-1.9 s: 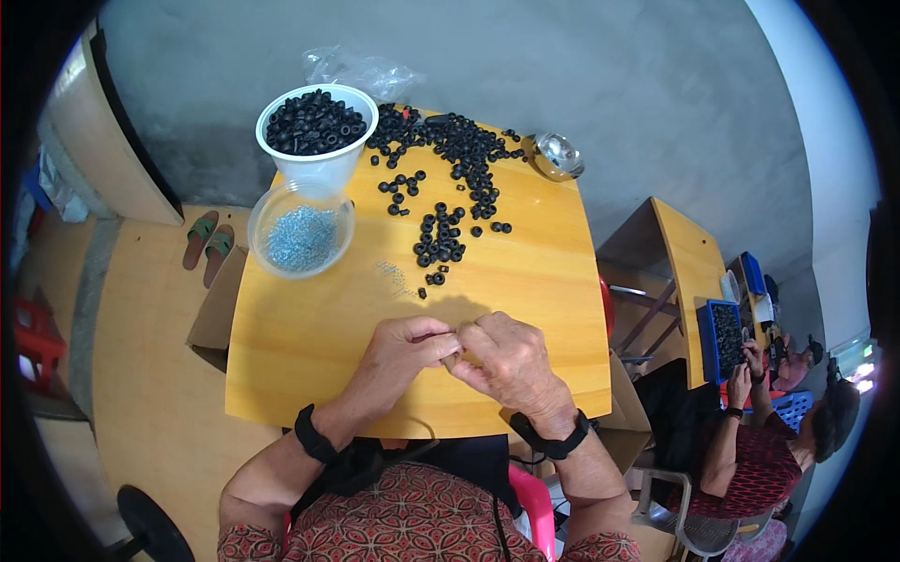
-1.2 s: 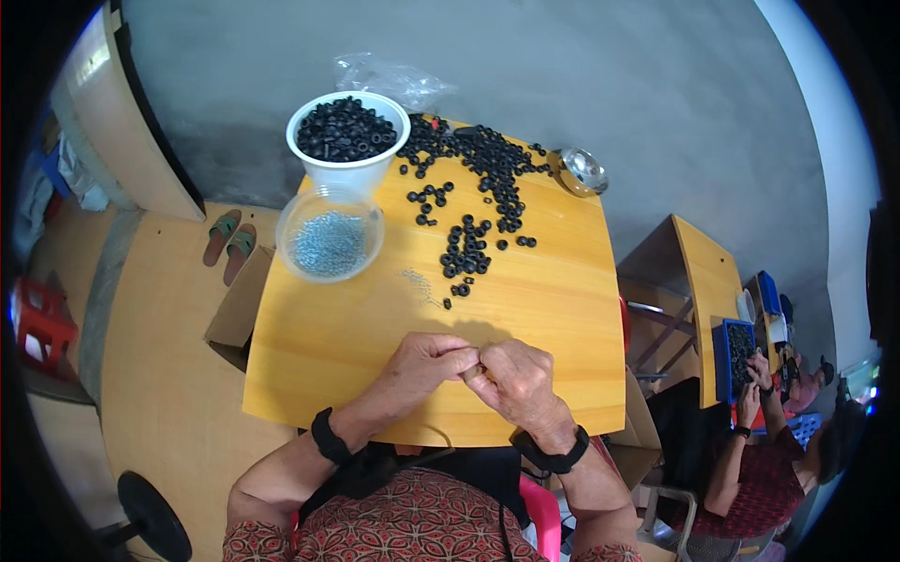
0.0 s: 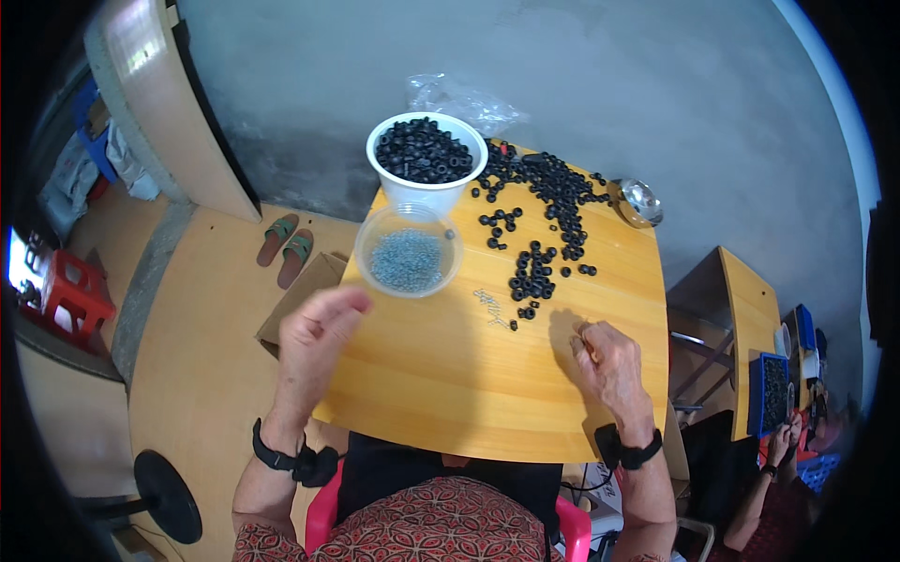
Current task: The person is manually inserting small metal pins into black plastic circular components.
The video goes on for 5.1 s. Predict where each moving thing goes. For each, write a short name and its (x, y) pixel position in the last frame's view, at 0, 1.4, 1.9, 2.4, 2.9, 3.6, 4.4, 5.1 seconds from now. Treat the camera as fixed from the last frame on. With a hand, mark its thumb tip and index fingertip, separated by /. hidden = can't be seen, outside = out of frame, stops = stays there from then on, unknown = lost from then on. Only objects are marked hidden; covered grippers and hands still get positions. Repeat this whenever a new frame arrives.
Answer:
black plastic ring: hidden (504, 354) (504, 357) (495, 350) (486, 347) (483, 347) (492, 354) (493, 354)
left hand: (351, 317)/(355, 292) (493, 343)/(499, 340) (496, 357)/(502, 352) (491, 357)/(495, 345) (483, 352)/(486, 340) (481, 350)/(483, 337) (490, 365)/(492, 348) (490, 363)/(493, 347)
right hand: (582, 344)/(583, 338) (515, 361)/(512, 344) (514, 377)/(515, 365) (550, 326)/(553, 321) (515, 328)/(510, 313) (509, 332)/(507, 318) (509, 364)/(514, 356) (526, 364)/(523, 353)

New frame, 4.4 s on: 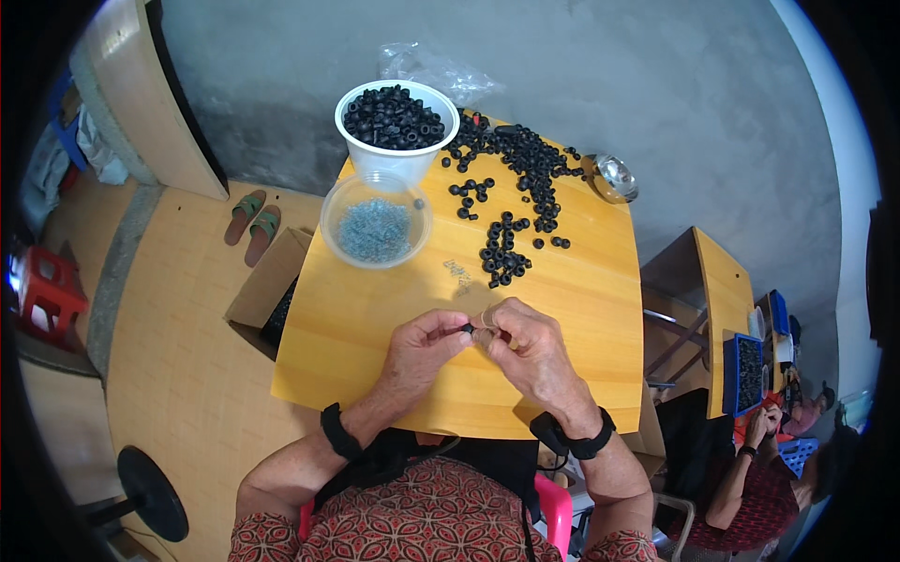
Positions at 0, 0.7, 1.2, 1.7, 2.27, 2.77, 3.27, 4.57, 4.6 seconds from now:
black plastic ring: (467, 329) (468, 328) (465, 331) (459, 328) (466, 326) (484, 316) (492, 317) (498, 338) (497, 336)
left hand: (465, 339)/(467, 322) (465, 337)/(468, 322) (465, 338)/(467, 325) (459, 336)/(461, 324) (461, 334)/(464, 321) (483, 328)/(485, 311) (490, 327)/(491, 313) (494, 348)/(500, 330) (494, 348)/(500, 330)
right hand: (485, 338)/(490, 330) (502, 339)/(499, 327) (496, 298)/(493, 287) (499, 297)/(510, 291) (510, 308)/(512, 298) (498, 343)/(502, 332) (507, 345)/(514, 333) (508, 355)/(512, 329) (508, 355)/(512, 328)

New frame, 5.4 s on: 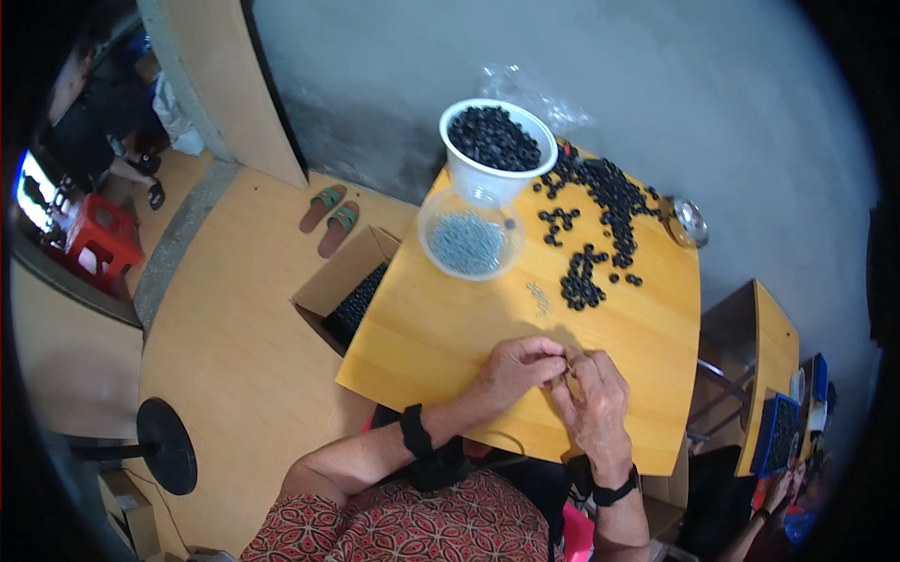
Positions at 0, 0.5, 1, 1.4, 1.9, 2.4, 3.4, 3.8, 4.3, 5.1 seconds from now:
black plastic ring: (565, 360) (569, 356) (576, 361) (575, 362) (564, 362) (380, 245) hidden hidden hidden hidden
black plastic ring: (613, 278) (613, 278) (613, 278) (613, 278) (613, 278) (613, 278) (615, 289) (545, 362) (540, 379) (517, 360)
left hand: (559, 365)/(567, 359) (560, 361)/(567, 358) (569, 364)/(574, 360) (571, 365)/(577, 364) (561, 372)/(566, 373) (381, 255)/(381, 240) (518, 364)/(528, 364) (536, 363)/(544, 361) (531, 372)/(537, 375) (509, 360)/(516, 355)
right hand: (559, 377)/(569, 357) (563, 377)/(577, 363) (572, 374)/(588, 371) (576, 374)/(591, 369) (553, 385)/(575, 385) (611, 351)/(619, 326) (616, 294)/(618, 284) (550, 377)/(550, 358) (546, 387)/(548, 374) (550, 326)/(544, 313)

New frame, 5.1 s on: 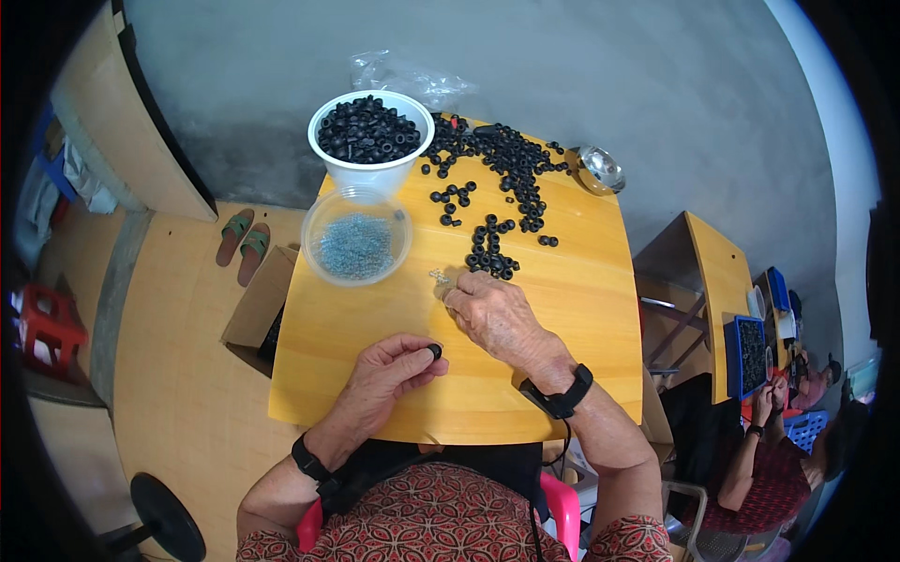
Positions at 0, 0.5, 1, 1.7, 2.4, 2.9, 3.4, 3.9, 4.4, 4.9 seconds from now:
black plastic ring: (435, 351) (449, 335) (470, 340) (471, 345) (465, 340) (471, 309) (480, 316) (481, 318) (487, 316) (497, 326)
small black plastic plunger: hidden hidden hidden hidden hidden (514, 290) (504, 306) (493, 324) (503, 321) (509, 322)
small metal spring pin: hidden (471, 324) (480, 338) (474, 340) (467, 342) (473, 311) hidden hidden hidden hidden
left hand: (425, 354)/(433, 347) (435, 338)/(447, 332) (455, 342)/(469, 339) (459, 343)/(473, 341) (460, 347)/(466, 337) (464, 313)/(470, 305) (479, 325)/(480, 312) (482, 328)/(480, 314) (486, 326)/(485, 312) (495, 335)/(499, 320)
right hand: (462, 308)/(453, 295) (480, 325)/(472, 310) (479, 350)/(481, 335) (473, 364)/(483, 352) (526, 276)/(531, 269) (513, 299)/(517, 291) (493, 343)/(501, 332) (494, 336)/(507, 331) (503, 330)/(511, 332) (512, 329)/(513, 324)

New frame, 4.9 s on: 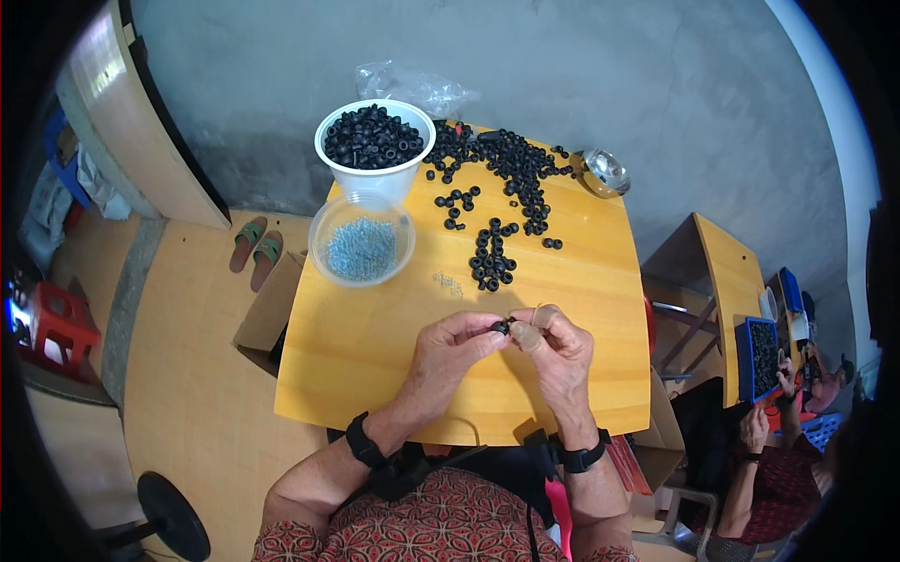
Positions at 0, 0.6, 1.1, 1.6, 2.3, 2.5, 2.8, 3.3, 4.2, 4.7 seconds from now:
black plastic ring: (499, 327) (494, 341) (501, 341) (502, 335) (503, 340) (503, 344) (510, 345) (506, 348) (264, 269) hidden
left hand: (497, 337)/(502, 322) (493, 352)/(500, 338) (494, 346)/(500, 337) (494, 342)/(501, 333) (497, 345)/(504, 339) (497, 346)/(503, 341) (501, 340)/(509, 336) (498, 347)/(506, 348) (269, 277)/(267, 263) (354, 335)/(362, 324)
right hand: (514, 330)/(515, 326) (508, 348)/(507, 338) (504, 358)/(508, 338) (503, 355)/(507, 328) (502, 355)/(512, 344) (502, 357)/(512, 348) (510, 355)/(527, 350) (503, 359)/(513, 353) (515, 317)/(511, 290) (531, 271)/(526, 256)

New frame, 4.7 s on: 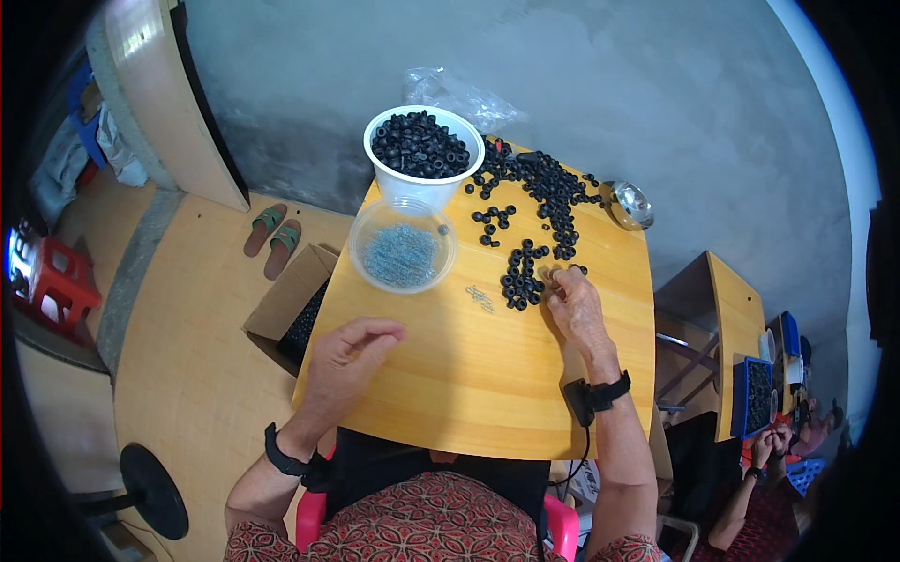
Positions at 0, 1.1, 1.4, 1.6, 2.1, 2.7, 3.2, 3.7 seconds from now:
black plastic ring: hidden (500, 362) (491, 353) (493, 354) (485, 343) (489, 338) (469, 334) (456, 328)
small black plastic plunger: hidden hidden hidden hidden (541, 289) (500, 353) (502, 347) (485, 341)
left hand: (386, 340)/(395, 329) (496, 363)/(496, 345) (490, 357)/(492, 349) (492, 360)/(493, 349) (487, 356)/(487, 344) (491, 347)/(489, 332) (475, 343)/(473, 329) (455, 333)/(456, 323)
right hand: (555, 293)/(552, 278) (503, 374)/(509, 365) (537, 328)/(540, 320) (550, 282)/(550, 277) (549, 298)/(552, 294) (509, 360)/(510, 354) (507, 353)/(515, 355) (491, 317)/(498, 313)

